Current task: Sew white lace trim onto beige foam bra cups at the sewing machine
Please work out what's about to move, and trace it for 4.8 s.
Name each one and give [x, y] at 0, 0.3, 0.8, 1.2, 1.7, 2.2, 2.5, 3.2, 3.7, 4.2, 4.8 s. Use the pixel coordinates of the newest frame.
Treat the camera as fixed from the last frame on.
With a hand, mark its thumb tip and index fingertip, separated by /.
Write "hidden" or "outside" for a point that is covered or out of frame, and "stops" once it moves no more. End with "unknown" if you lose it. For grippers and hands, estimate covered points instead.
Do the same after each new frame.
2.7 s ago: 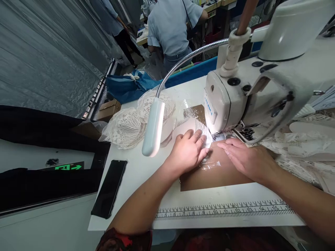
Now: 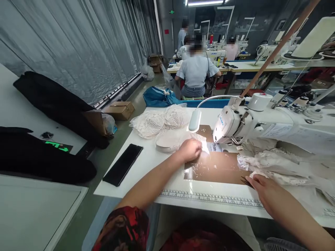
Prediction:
beige foam bra cup with white lace: [197, 145] [214, 174] [210, 173] [213, 178] [210, 174] [210, 178] [210, 179] [211, 176] [216, 178] [219, 177] [209, 167]
dark metal thread snips: [247, 182] [248, 175] [252, 174] [222, 156] [222, 159] [217, 161] [218, 163] [224, 161] [220, 157] [225, 158] [220, 162]
left hand: [201, 152]/[204, 154] [211, 173]/[215, 163] [212, 161]/[209, 160] [216, 165]/[212, 165] [214, 159]/[213, 162] [216, 163]/[213, 167] [216, 166]/[209, 170] [200, 161]/[204, 159] [211, 157]/[212, 148] [212, 157]/[207, 162] [206, 146]/[209, 147]
right hand: [262, 188]/[245, 179] [255, 183]/[247, 174] [254, 181]/[244, 172] [215, 157]/[219, 165] [224, 161]/[217, 158] [216, 161]/[212, 163] [216, 164]/[213, 165] [217, 162]/[218, 167] [214, 160]/[215, 160] [220, 159]/[217, 162] [224, 162]/[215, 154]

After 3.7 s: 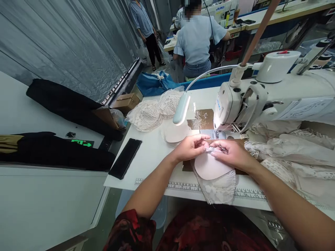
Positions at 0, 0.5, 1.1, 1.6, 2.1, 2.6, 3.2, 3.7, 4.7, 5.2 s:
beige foam bra cup with white lace: [215, 172] [219, 171] [211, 156] [211, 158] [207, 151] [205, 150] [204, 144] [204, 142] [204, 136] [203, 172]
dark metal thread snips: [221, 149] [227, 149] [222, 152] [221, 152] [222, 152] [223, 154] [222, 155] [221, 151] [223, 153] [227, 161]
left hand: [208, 150]/[211, 139] [211, 149]/[206, 154] [206, 136]/[209, 136] [214, 149]/[216, 142] [210, 142]/[214, 138] [216, 151]/[217, 142] [211, 145]/[217, 142] [212, 146]/[217, 140] [210, 141]/[214, 135] [208, 157]/[211, 153]
right hand: [213, 152]/[216, 151] [220, 150]/[218, 153] [226, 152]/[217, 143] [227, 151]/[217, 143] [229, 150]/[218, 143] [227, 152]/[216, 144] [228, 154]/[216, 144] [229, 148]/[218, 141] [227, 151]/[217, 141] [224, 157]/[212, 151]

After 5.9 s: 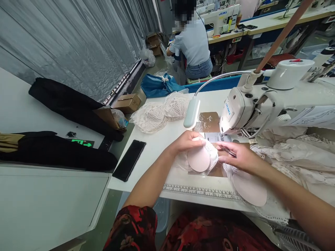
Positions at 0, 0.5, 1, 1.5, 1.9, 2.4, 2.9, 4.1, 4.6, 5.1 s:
beige foam bra cup with white lace: [199, 157] [206, 172] [206, 173] [208, 175] [202, 171] [206, 173] [206, 171] [209, 167] [215, 163] [211, 160]
dark metal thread snips: [229, 151] [226, 150] [223, 152] [225, 154] [224, 147] [226, 149] [221, 149] [259, 172] [250, 165] [231, 154]
left hand: [207, 142]/[205, 144] [218, 156]/[212, 155] [219, 154]/[218, 156] [218, 156]/[218, 157] [203, 153]/[205, 148] [215, 155]/[213, 151] [216, 151]/[216, 150] [193, 128]/[204, 140] [210, 153]/[211, 153] [220, 154]/[219, 146]
right hand: [219, 157]/[214, 146] [218, 151]/[214, 151] [221, 153]/[216, 152] [217, 153]/[215, 150] [220, 149]/[220, 158] [217, 150]/[215, 151] [221, 151]/[216, 148] [249, 173]/[250, 162] [244, 164]/[235, 160] [233, 155]/[222, 147]

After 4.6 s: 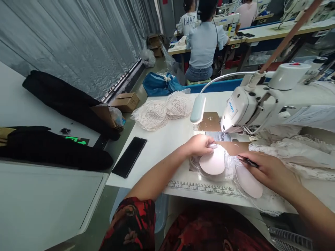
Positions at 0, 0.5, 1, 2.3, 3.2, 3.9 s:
beige foam bra cup with white lace: [249, 181] [249, 181] [248, 181] [247, 185] [232, 163] [174, 105]
beige foam bra cup with white lace: [214, 162] [215, 155] [211, 147] [208, 140] [196, 142] [144, 114]
dark metal thread snips: [249, 162] [231, 152] [228, 151] [225, 150] [250, 160] hidden
left hand: [211, 151]/[212, 150] [221, 152]/[219, 144] [214, 147]/[221, 138] [218, 144]/[221, 139] [198, 144]/[199, 141] [156, 117]/[153, 109]
right hand: [244, 160]/[235, 157] [233, 153]/[222, 146] [230, 151]/[223, 145] [229, 151]/[221, 143] [246, 160]/[239, 157] [181, 115]/[175, 110]

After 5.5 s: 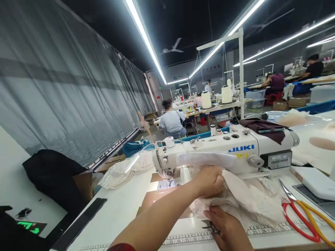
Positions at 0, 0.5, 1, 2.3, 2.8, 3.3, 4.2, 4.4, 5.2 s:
dark metal thread snips: [211, 227] hidden hidden hidden hidden hidden [158, 209] [181, 207] [190, 209]
lace-covered foam bra cup: [243, 195] [172, 217] [127, 203] [145, 188] [145, 188] [145, 188] [145, 188] [145, 188] [139, 190]
small white lace and mesh piece: hidden hidden [129, 230] [125, 248] hidden hidden [113, 239] [116, 218] [115, 225]
left hand: [220, 178]/[221, 180] [151, 213]/[145, 228] [128, 202]/[135, 205] [130, 223]/[138, 217] unknown

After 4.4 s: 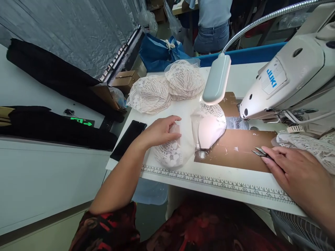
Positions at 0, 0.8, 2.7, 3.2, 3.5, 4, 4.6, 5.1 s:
dark metal thread snips: [262, 153] [284, 161] stops
lace-covered foam bra cup: [209, 126] [198, 125] [289, 243] [310, 211] [308, 209] [267, 184] [276, 203] [247, 174]
small white lace and mesh piece: [171, 149] [170, 155] [162, 133] stops
left hand: [182, 139]/[184, 124] [174, 147]/[172, 133] outside [268, 207]/[265, 160] [279, 190]/[273, 161] [245, 165]/[241, 168] [252, 170]/[244, 173] [203, 157]/[231, 156]
right hand: [265, 161]/[259, 148] [211, 132]/[221, 142] [315, 245]/[333, 250] unknown

